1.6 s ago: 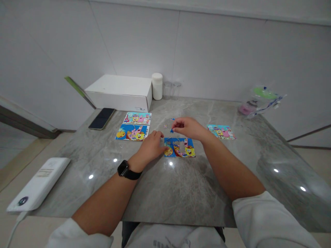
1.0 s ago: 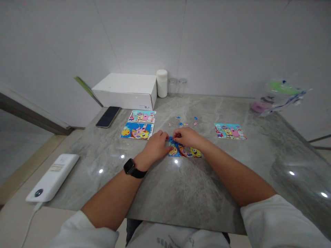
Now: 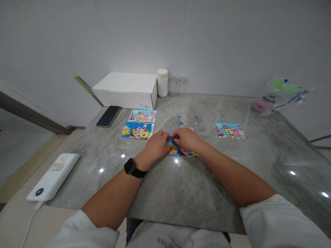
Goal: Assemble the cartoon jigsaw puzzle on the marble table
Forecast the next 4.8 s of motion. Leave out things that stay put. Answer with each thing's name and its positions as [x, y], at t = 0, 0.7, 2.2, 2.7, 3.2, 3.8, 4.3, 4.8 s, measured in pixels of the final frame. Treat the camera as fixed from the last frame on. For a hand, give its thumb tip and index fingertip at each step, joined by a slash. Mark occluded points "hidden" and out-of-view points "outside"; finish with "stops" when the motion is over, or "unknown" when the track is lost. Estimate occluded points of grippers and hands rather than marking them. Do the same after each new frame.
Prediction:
left hand: [172, 147]/[169, 140] [172, 145]/[172, 142] [175, 144]/[175, 147] [173, 137]/[173, 141] [172, 143]/[172, 137] [171, 149]/[172, 140] [171, 136]/[172, 133] [168, 129]/[169, 130]
right hand: [176, 139]/[173, 139] [175, 140]/[175, 140] [206, 120]/[201, 122] [206, 119]/[202, 121] [201, 135]/[198, 132] [197, 152]/[194, 145] [198, 138]/[196, 137] [184, 122]/[181, 120]

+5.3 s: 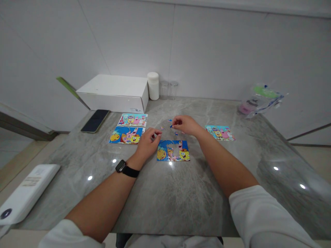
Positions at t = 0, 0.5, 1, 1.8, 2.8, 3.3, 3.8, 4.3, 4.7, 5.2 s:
blue patterned jigsaw piece: [171, 127] [169, 141] [169, 144] [168, 144] hidden hidden hidden hidden hidden hidden
left hand: [160, 135]/[161, 135] [168, 150]/[165, 141] [168, 152]/[165, 143] [169, 152]/[166, 145] [168, 150]/[168, 145] [162, 137]/[162, 137] [160, 135]/[161, 134] [154, 119]/[153, 114] [162, 120]/[161, 118] [164, 128]/[162, 125]
right hand: [173, 127]/[173, 127] [171, 143]/[170, 143] [170, 145]/[170, 145] [170, 142]/[171, 140] [174, 132]/[177, 133] [190, 112]/[190, 114] [191, 131]/[189, 131] [189, 131]/[187, 131] [189, 132]/[185, 131] [186, 134]/[183, 133]

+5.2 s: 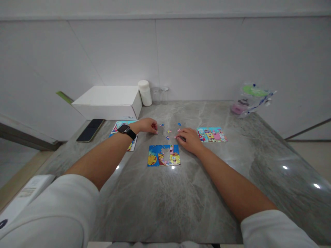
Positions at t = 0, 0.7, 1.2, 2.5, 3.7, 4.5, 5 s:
plain blue jigsaw piece: [179, 124] [179, 124] [180, 125] [174, 127] [158, 140] [162, 149] [162, 149]
left hand: [157, 133]/[156, 130] [171, 122]/[172, 120] [178, 125]/[180, 126] [171, 127]/[172, 126] [158, 140]/[158, 137] [160, 154]/[159, 147] [161, 157]/[159, 149]
right hand: [178, 138]/[176, 137] [184, 133]/[182, 130] [185, 132]/[182, 129] [185, 133]/[181, 130] [161, 140]/[161, 138] [166, 149]/[163, 148] [165, 150]/[163, 149]

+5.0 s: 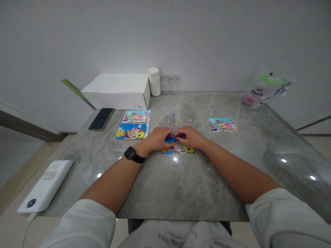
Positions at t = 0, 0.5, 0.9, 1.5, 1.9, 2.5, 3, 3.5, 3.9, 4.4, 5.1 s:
left hand: [174, 146]/[172, 138] [174, 146]/[172, 139] [174, 146]/[174, 140] [174, 146]/[175, 142] [175, 145]/[175, 144] [175, 142]/[176, 144] [174, 138]/[175, 139] [164, 123]/[166, 124] [161, 123]/[163, 121] stops
right hand: [177, 139]/[175, 138] [176, 140]/[175, 138] [176, 139]/[175, 139] [178, 139]/[176, 139] [178, 139]/[177, 140] [178, 140]/[177, 141] [184, 124]/[183, 126] [198, 110]/[197, 112] [196, 118]/[192, 116] [192, 121]/[189, 119] [183, 129]/[179, 126]

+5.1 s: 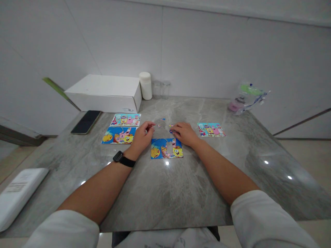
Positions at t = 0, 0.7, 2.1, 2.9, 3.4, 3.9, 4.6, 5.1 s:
blue and pink jigsaw piece: [171, 132] [174, 134] [164, 133] [167, 141] stops
left hand: [153, 128]/[155, 125] [153, 128]/[155, 126] [162, 133]/[160, 137] [162, 141]/[165, 141] [164, 145]/[165, 145] stops
right hand: [173, 133]/[170, 130] [175, 135]/[174, 133] [167, 130]/[166, 129] [170, 142]/[168, 142] [169, 143]/[168, 142] [169, 142]/[167, 143] [172, 139]/[171, 140] [170, 143]/[169, 143]

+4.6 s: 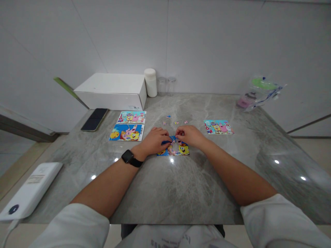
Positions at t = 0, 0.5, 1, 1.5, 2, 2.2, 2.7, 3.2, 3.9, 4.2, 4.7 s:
blue and white jigsaw piece: [169, 116] [169, 116] [169, 116] [169, 116] [169, 116] [169, 116] [169, 116] [167, 116] [176, 126] [177, 137] [175, 139]
left hand: [171, 144]/[172, 144] [170, 144]/[172, 144] [169, 139]/[173, 140] [156, 124]/[159, 119] [158, 127]/[160, 120] [158, 128]/[161, 121] [159, 128]/[161, 121] [159, 126]/[161, 119] [163, 130]/[167, 126] [169, 137]/[172, 135] [173, 146]/[175, 144]
right hand: [177, 137]/[177, 137] [176, 140]/[175, 141] [182, 126]/[181, 127] [189, 120]/[187, 119] [193, 122]/[189, 119] [191, 123]/[188, 121] [185, 122]/[183, 120] [172, 116]/[169, 116] [180, 126]/[177, 125] [180, 136]/[179, 137] [179, 140]/[177, 140]

